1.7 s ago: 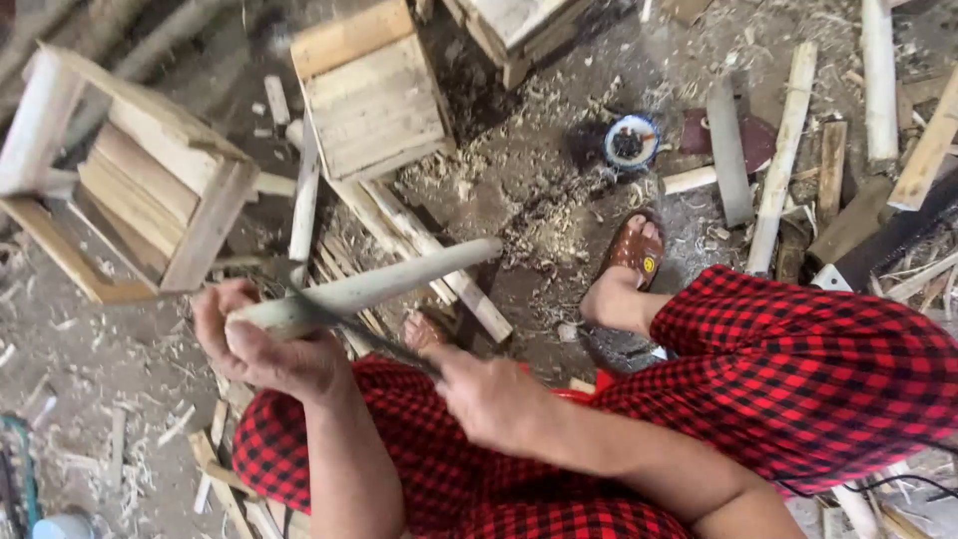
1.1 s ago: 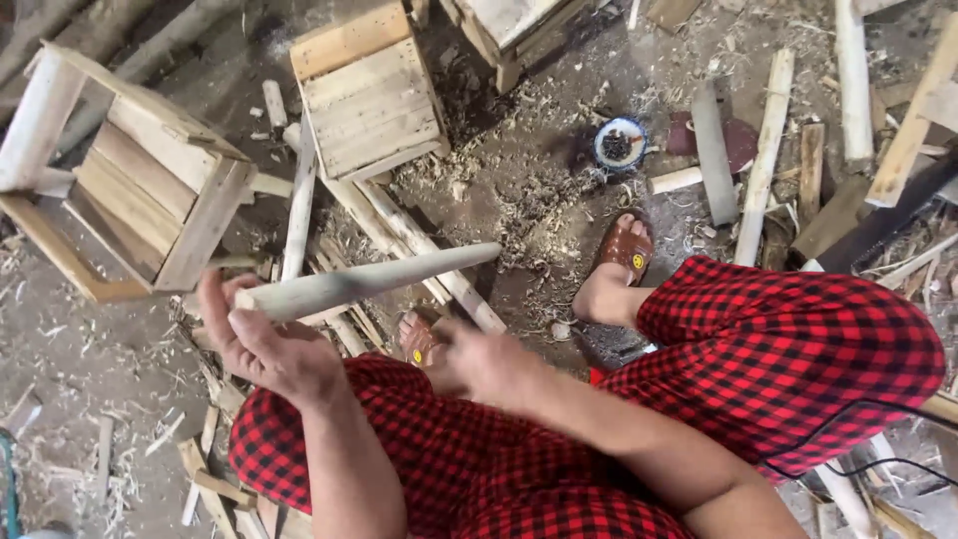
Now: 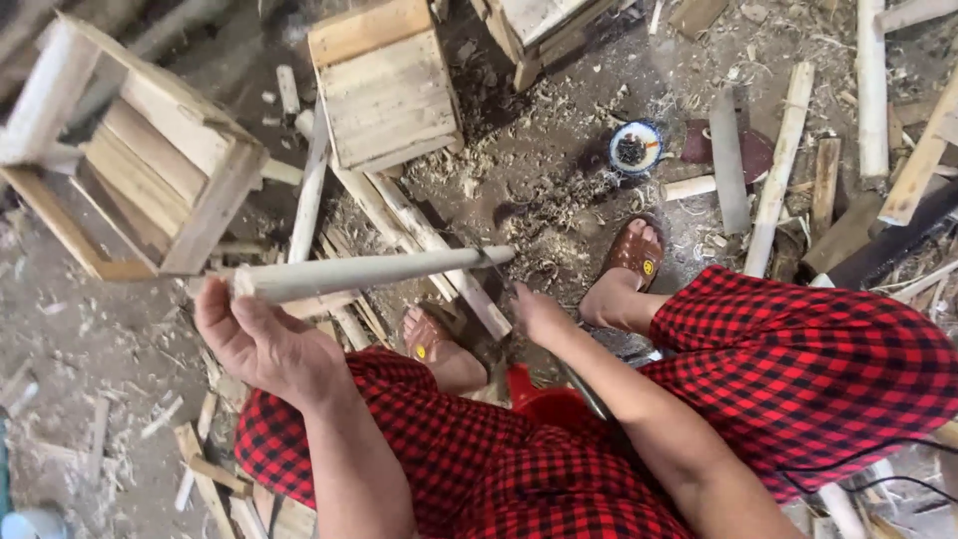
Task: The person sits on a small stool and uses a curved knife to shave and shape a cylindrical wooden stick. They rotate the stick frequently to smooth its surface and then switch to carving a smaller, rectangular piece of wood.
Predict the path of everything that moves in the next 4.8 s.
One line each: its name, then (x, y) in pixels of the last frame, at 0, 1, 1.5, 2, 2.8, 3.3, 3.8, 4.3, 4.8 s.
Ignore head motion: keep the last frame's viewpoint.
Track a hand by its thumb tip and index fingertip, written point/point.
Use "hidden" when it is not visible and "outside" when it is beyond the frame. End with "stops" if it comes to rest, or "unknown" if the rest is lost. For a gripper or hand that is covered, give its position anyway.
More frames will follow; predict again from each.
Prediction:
pale shaved wooden stick: (374, 271) (381, 291) (382, 286) (354, 303) (371, 292) (367, 281) (318, 310) (306, 337) (298, 361)
dark curved knife: (504, 284) (492, 295) (434, 300) (439, 305) (485, 290) (508, 289) (513, 274) (491, 288) (529, 268)
left hand: (234, 297)/(205, 284) (241, 307)/(230, 279) (262, 307)/(235, 283) (297, 315)/(188, 256) (251, 344)/(208, 281) (351, 245)/(312, 241) (203, 307)/(215, 312) (92, 493)/(106, 412) (198, 393)/(160, 485)
right hand: (515, 323)/(512, 289) (497, 319)/(491, 297) (474, 340)/(462, 283) (467, 350)/(453, 319) (508, 325)/(492, 293) (510, 321)/(510, 295) (537, 318)/(526, 280) (517, 337)/(508, 297) (536, 301)/(534, 267)

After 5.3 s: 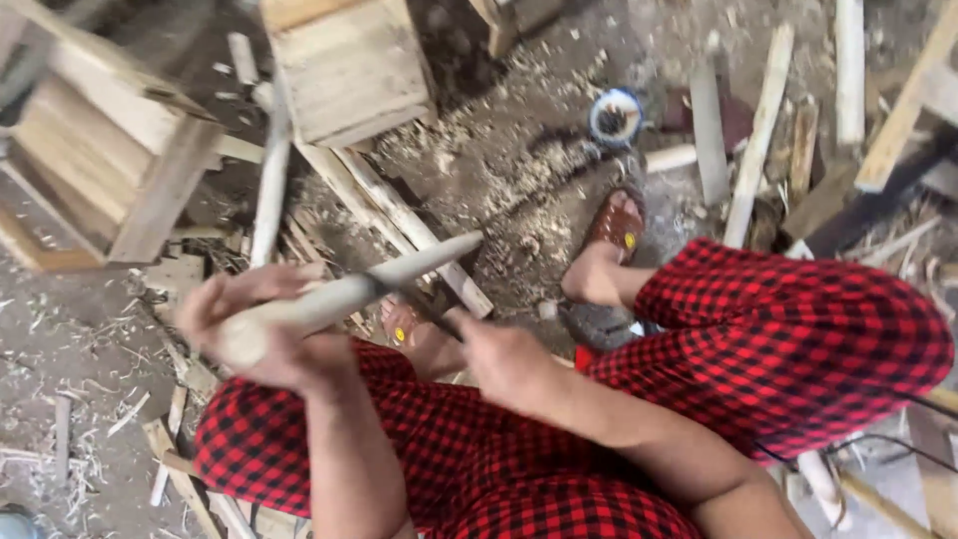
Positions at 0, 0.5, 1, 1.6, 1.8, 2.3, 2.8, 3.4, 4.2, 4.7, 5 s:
pale shaved wooden stick: (356, 290) (365, 278) (364, 293) (351, 297) (320, 296) (409, 330) (445, 360) (393, 380) (407, 402) (375, 399) (382, 399)
dark curved knife: (419, 307) (377, 321) (399, 308) (424, 300) (469, 277) (502, 264) (479, 284) (414, 410) (431, 355) (498, 275) (452, 341)
left hand: (273, 319)/(220, 289) (219, 362)/(181, 304) (237, 389)/(241, 308) (352, 259)/(341, 268) (266, 264)/(276, 286) (340, 367)/(371, 329) (466, 374)/(456, 333) (379, 460)/(381, 409) (431, 415)/(444, 355) (406, 409)/(421, 338) (414, 383)/(426, 356)
right hand: (463, 349)/(452, 311) (464, 368)/(422, 323) (462, 354)/(442, 318) (471, 348)/(453, 313) (492, 327)/(482, 292) (499, 287)/(500, 262) (493, 306)/(478, 283) (464, 426)/(454, 420) (465, 385)/(443, 334) (517, 302)/(512, 246) (479, 370)/(459, 350)

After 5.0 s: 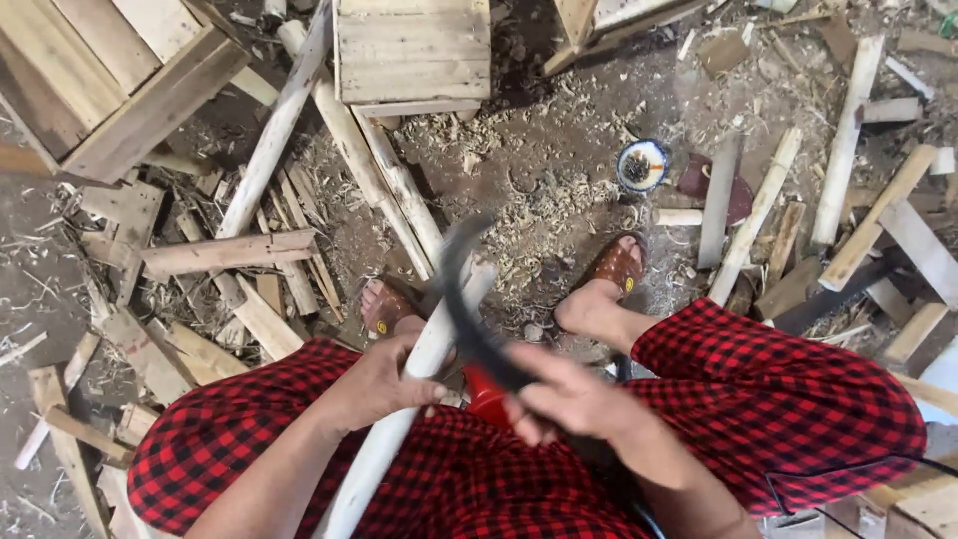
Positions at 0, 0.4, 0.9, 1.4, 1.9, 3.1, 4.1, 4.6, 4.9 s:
pale shaved wooden stick: (401, 404) (400, 434) (395, 427) (410, 428) (399, 435) (405, 436) (397, 433) stops
dark curved knife: (491, 356) (503, 330) (487, 339) (533, 312) (472, 375) (494, 345) (459, 391) (448, 397) (444, 395)
left hand: (445, 394)/(450, 365) (441, 435)/(463, 365) (451, 411)/(457, 391) (458, 422)/(467, 384) (456, 421)/(471, 360) (468, 432)/(475, 366) (457, 424)/(463, 377) (449, 420)/(452, 399) (447, 420)/(460, 386)
right hand: (520, 393)/(492, 367) (526, 366)/(540, 282) (507, 380)/(545, 288) (539, 352)/(528, 291) (490, 409)/(527, 313) (508, 385)/(530, 298) (488, 406)/(482, 419) (481, 407)/(468, 410) (484, 405)/(474, 411)

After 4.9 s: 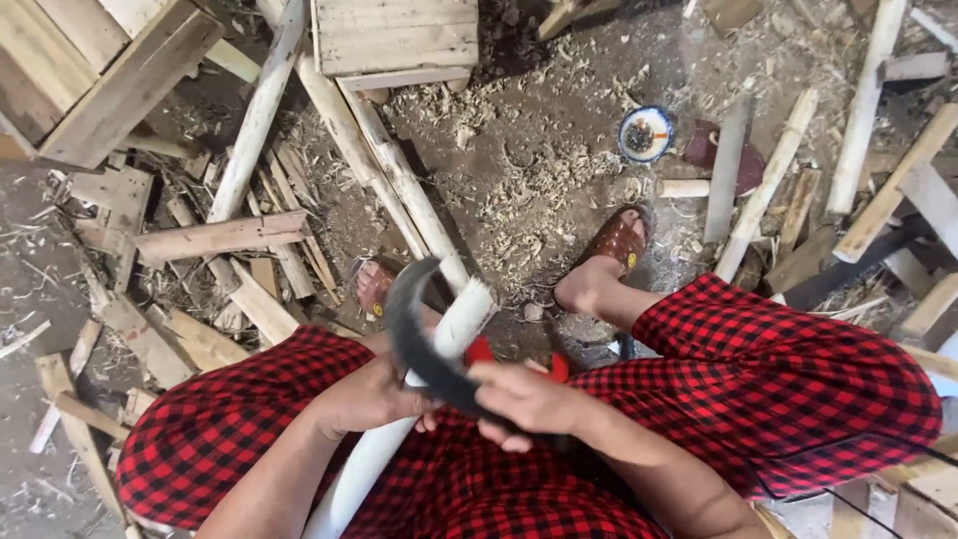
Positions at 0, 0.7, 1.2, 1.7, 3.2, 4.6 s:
pale shaved wooden stick: (389, 419) (393, 424) (399, 420) (403, 420) (381, 276) (419, 284)
dark curved knife: (442, 379) (492, 324) (515, 322) (532, 300) (614, 291) (490, 291)
left hand: (443, 405)/(457, 370) (439, 379)/(462, 326) (443, 386)/(462, 321) (445, 401)/(467, 334) (294, 294)/(249, 261) (272, 345)/(246, 286)
right hand: (482, 389)/(473, 395) (518, 347)/(512, 286) (536, 364)/(542, 270) (538, 345)/(529, 274) (600, 321)/(605, 318) (511, 345)/(497, 302)

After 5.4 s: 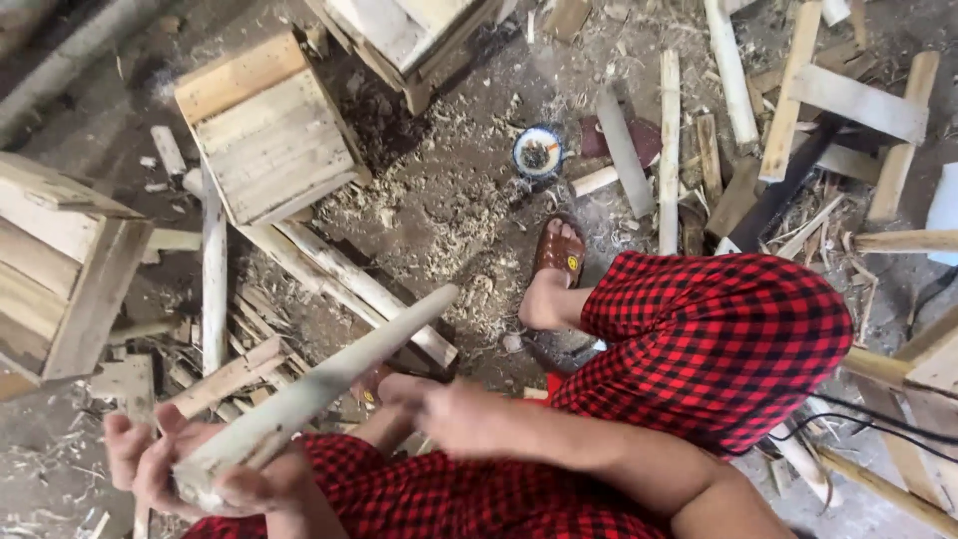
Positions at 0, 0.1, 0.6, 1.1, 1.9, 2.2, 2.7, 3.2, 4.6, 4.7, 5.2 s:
pale shaved wooden stick: (329, 377) (325, 383) (308, 384) (301, 385) (269, 405) (260, 387) (286, 378) stops
dark curved knife: (374, 401) (427, 348) (410, 365) (422, 353) (428, 353) (370, 369) (375, 367) (368, 366) (334, 406) (327, 413) (334, 407)
left hand: (211, 491)/(165, 440) (214, 482)/(157, 431) (226, 464)/(126, 436) (228, 449)/(163, 420) (164, 457)/(88, 444) (146, 484)/(77, 460) (196, 467)/(124, 428) (187, 465)/(126, 425) (213, 444)/(131, 427) (212, 447)/(126, 444) (227, 447)/(132, 428)
right hand: (427, 423)/(399, 391) (453, 380)/(433, 342) (443, 383)/(425, 348) (442, 383)/(443, 390) (440, 381)/(427, 348) (429, 407)/(396, 362) (435, 409)/(392, 350) (422, 402)/(392, 359) (417, 436)/(377, 392) (413, 440)/(373, 396) (420, 435)/(375, 389)

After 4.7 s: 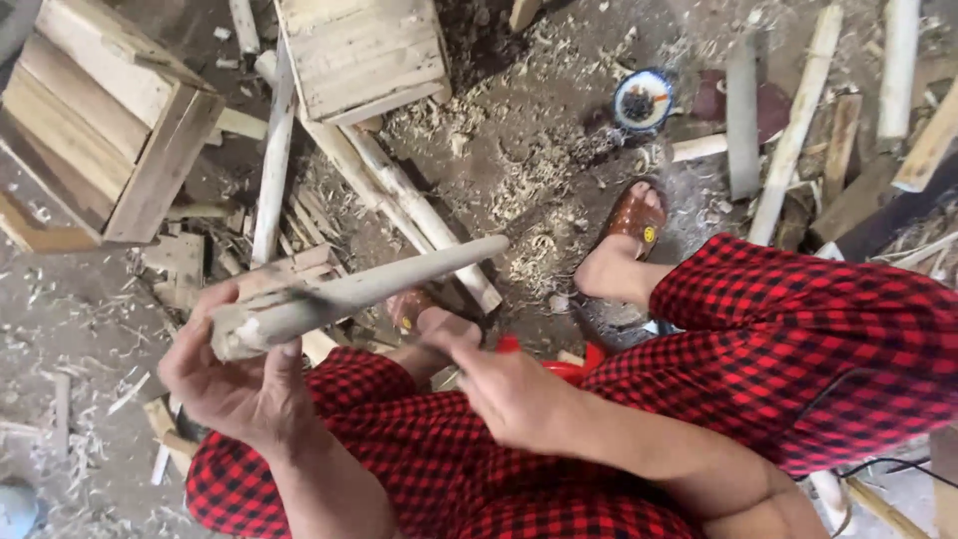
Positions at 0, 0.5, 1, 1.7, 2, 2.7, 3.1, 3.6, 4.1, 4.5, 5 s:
pale shaved wooden stick: (362, 287) (362, 289) (382, 284) (350, 300) (346, 237) (500, 190) (522, 180) (519, 206) (526, 191) stops
dark curved knife: (389, 332) (395, 328) (370, 329) (474, 298) (515, 239) (561, 227) (539, 207) (502, 197) (464, 200) (492, 192) (489, 225)
peeled whitish wooden pole: (275, 153) (275, 153) (275, 153) (275, 153) (275, 153) (275, 153) (275, 153) (275, 153) (275, 153) (275, 125) (183, 197)
flat pinkish-brown wooden slat: (269, 275) (269, 275) (269, 275) (269, 275) (269, 275) (269, 275) (269, 275) (269, 275) (270, 288) (286, 303) (286, 303)
left hand: (284, 344)/(203, 322) (297, 346)/(208, 305) (287, 337)/(280, 305) (292, 300)/(238, 287) (442, 237)/(423, 234) (530, 229)/(510, 228) (477, 179)/(456, 172) (421, 67)/(450, 70) (314, 270)/(303, 260) (287, 250)/(250, 234) (180, 308)/(160, 286)
right hand: (470, 380)/(438, 327) (475, 376)/(439, 320) (464, 385)/(425, 330) (503, 338)/(486, 294) (532, 291)/(526, 248) (572, 288)/(561, 234) (553, 280)/(552, 228) (521, 275)/(517, 254) (493, 271)/(484, 229) (515, 262)/(512, 218) (521, 295)/(505, 247)

